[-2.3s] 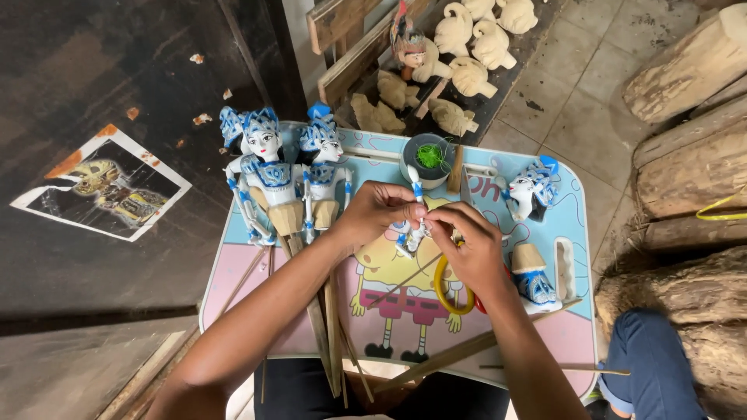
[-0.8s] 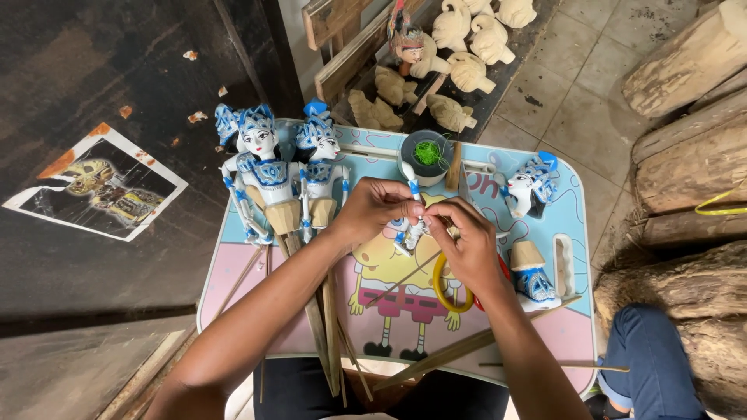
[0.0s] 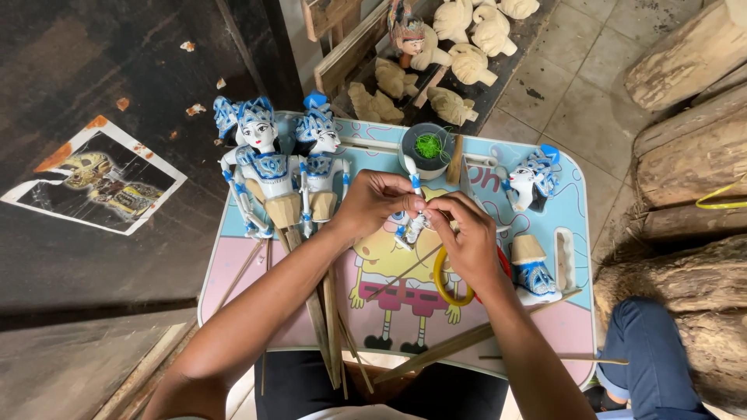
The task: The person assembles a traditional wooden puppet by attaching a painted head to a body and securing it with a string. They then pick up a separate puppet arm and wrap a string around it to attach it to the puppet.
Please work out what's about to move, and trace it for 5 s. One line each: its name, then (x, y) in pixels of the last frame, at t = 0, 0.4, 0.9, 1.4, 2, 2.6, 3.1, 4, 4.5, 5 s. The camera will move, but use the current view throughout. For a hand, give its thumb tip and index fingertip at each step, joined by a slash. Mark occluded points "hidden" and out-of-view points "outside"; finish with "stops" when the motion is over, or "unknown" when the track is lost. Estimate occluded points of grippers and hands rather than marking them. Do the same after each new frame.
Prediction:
white and blue puppet forearm with hand: (414, 178) (416, 175) (417, 175) (417, 176) (421, 176) (422, 175) (426, 175) (428, 177) (433, 182) (454, 187)
left hand: (425, 203)/(420, 197) (426, 203)/(420, 189) (427, 203)/(421, 189) (427, 206)/(421, 190) (425, 207)/(425, 189) (425, 206)/(425, 188) (425, 205)/(424, 186) (426, 206)/(426, 188) (433, 208)/(432, 188) (431, 211)/(435, 195)
right hand: (430, 207)/(427, 209) (427, 208)/(424, 209) (430, 206)/(427, 206) (429, 207)/(427, 207) (434, 203)/(432, 200) (433, 203)/(431, 200) (435, 203)/(431, 202) (433, 205)/(429, 203) (431, 211)/(434, 192) (443, 201)/(441, 195)

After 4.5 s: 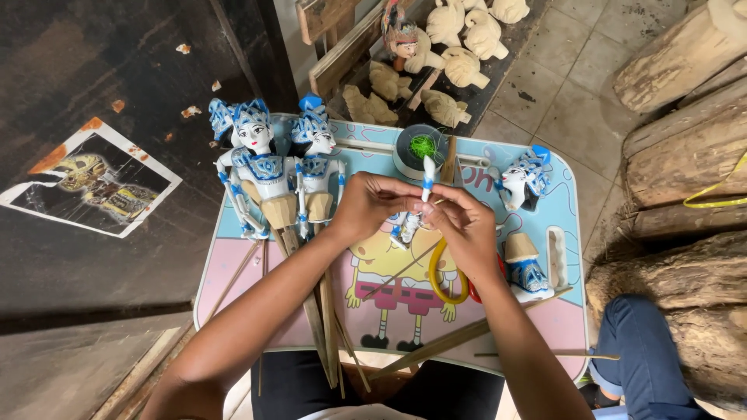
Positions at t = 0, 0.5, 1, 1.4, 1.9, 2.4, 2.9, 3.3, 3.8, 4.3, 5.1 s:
white and blue puppet forearm with hand: (427, 182) (449, 187) (442, 192) (457, 186) (457, 185) (456, 186) (457, 182) (457, 182) (453, 183) (452, 193) (485, 182)
thin pale string: hidden (430, 208) (429, 219) (442, 219) (443, 217) (437, 201) (433, 203) (435, 209) (437, 216) (424, 207) (438, 207)
left hand: (428, 208)/(427, 188) (426, 210)/(430, 195) (423, 207)/(427, 206) (420, 194)/(425, 194) (417, 221)/(415, 222) (422, 197)/(429, 191) (424, 201)/(430, 198) (424, 201)/(435, 194) (431, 205)/(442, 202) (424, 196)/(427, 193) (425, 192)/(420, 192)
right hand: (426, 210)/(428, 191) (437, 201)/(435, 195) (432, 204)/(432, 199) (446, 199)/(449, 194) (446, 197)/(449, 194) (443, 199)/(445, 193) (443, 198)/(442, 191) (445, 196)/(442, 192) (439, 200)/(436, 195) (433, 210)/(434, 201) (460, 192)/(463, 185)

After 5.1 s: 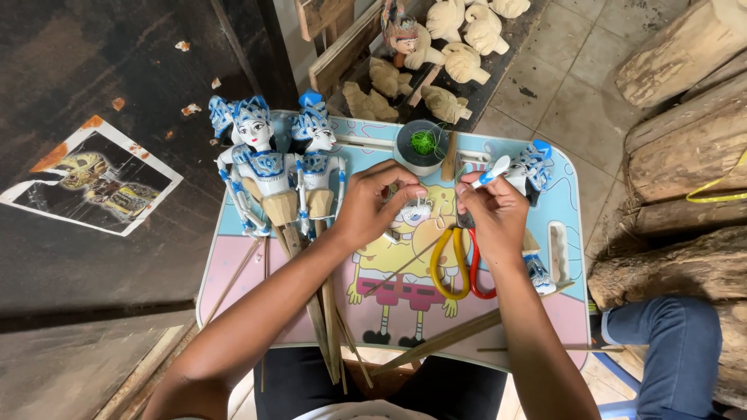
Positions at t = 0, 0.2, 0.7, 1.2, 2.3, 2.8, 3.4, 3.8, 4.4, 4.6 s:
white and blue puppet forearm with hand: (486, 177) (478, 179) (459, 188) (463, 186) (472, 213) (471, 207) stops
left hand: (425, 187)/(421, 187) (428, 185)/(428, 184) (428, 199)/(431, 190) (427, 195)/(432, 190) (425, 202)/(431, 198) stops
right hand: (461, 187)/(464, 180) (453, 192)/(456, 185) (436, 203)/(438, 194) (441, 202)/(441, 194) (434, 203)/(435, 193) (436, 197)/(431, 200) stops

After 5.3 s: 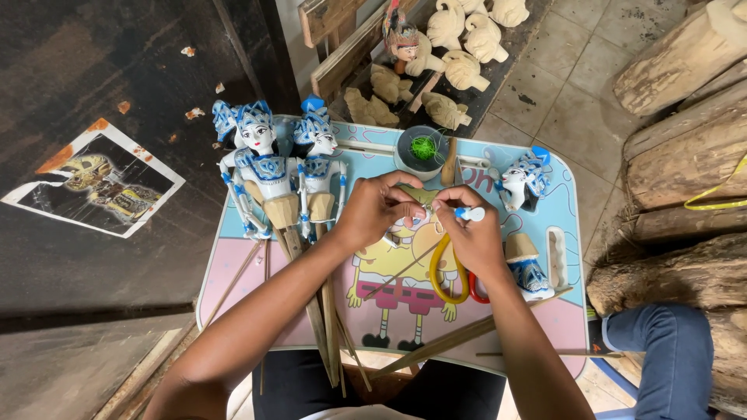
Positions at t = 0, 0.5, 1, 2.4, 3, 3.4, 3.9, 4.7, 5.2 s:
white and blue puppet forearm with hand: (467, 213) (450, 229) (451, 227) (460, 219) (462, 219) stops
left hand: (422, 214)/(423, 188) (423, 215)/(423, 188) (424, 217)/(424, 194) (421, 200)/(428, 195) (421, 204)/(428, 201) (423, 201)/(425, 198) (425, 212)/(424, 209) (426, 209)/(429, 199) (423, 209)/(420, 203)

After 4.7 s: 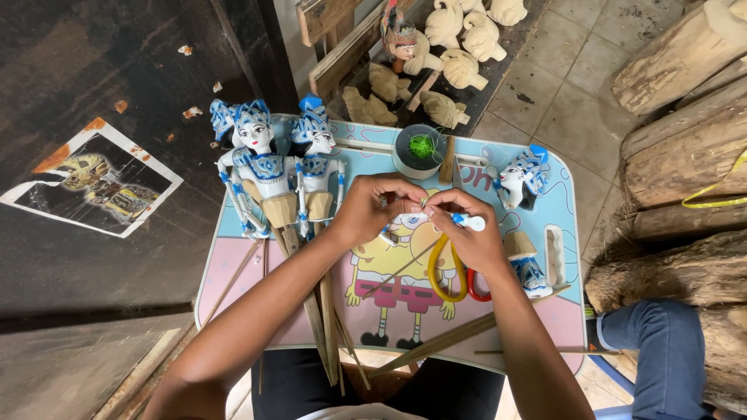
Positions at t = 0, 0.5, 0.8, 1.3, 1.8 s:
white and blue puppet forearm with hand: (466, 220) (464, 221) (470, 219) (483, 214) (462, 217)
left hand: (424, 207)/(427, 198) (421, 208)/(418, 201) (419, 204)/(417, 199) (415, 196)/(414, 198) (403, 191)/(402, 192)
right hand: (427, 209)/(426, 205) (430, 209)/(429, 205) (434, 205)/(433, 203) (445, 200)/(444, 199) (434, 214)/(430, 215)

